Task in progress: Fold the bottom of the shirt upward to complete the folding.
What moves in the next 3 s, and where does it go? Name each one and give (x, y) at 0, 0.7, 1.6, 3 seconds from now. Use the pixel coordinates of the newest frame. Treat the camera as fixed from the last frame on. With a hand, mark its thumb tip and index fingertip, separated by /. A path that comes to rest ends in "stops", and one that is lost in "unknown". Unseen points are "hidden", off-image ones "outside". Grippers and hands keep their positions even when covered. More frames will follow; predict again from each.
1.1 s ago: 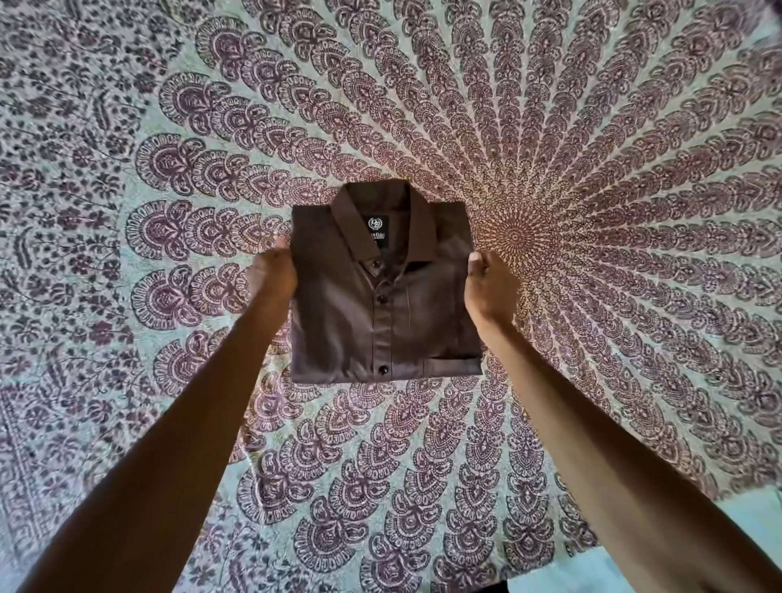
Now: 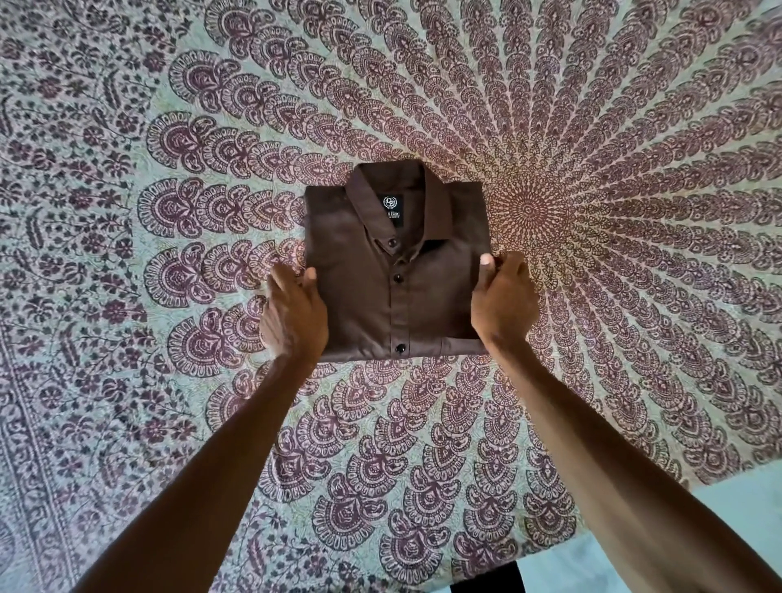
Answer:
folded brown collared shirt: (397, 269) (387, 323) outside outside
left hand: (309, 269)/(286, 273) (323, 281)/(317, 284) outside outside
right hand: (490, 257)/(505, 262) (461, 288)/(468, 283) outside/(168, 563) outside/(116, 555)

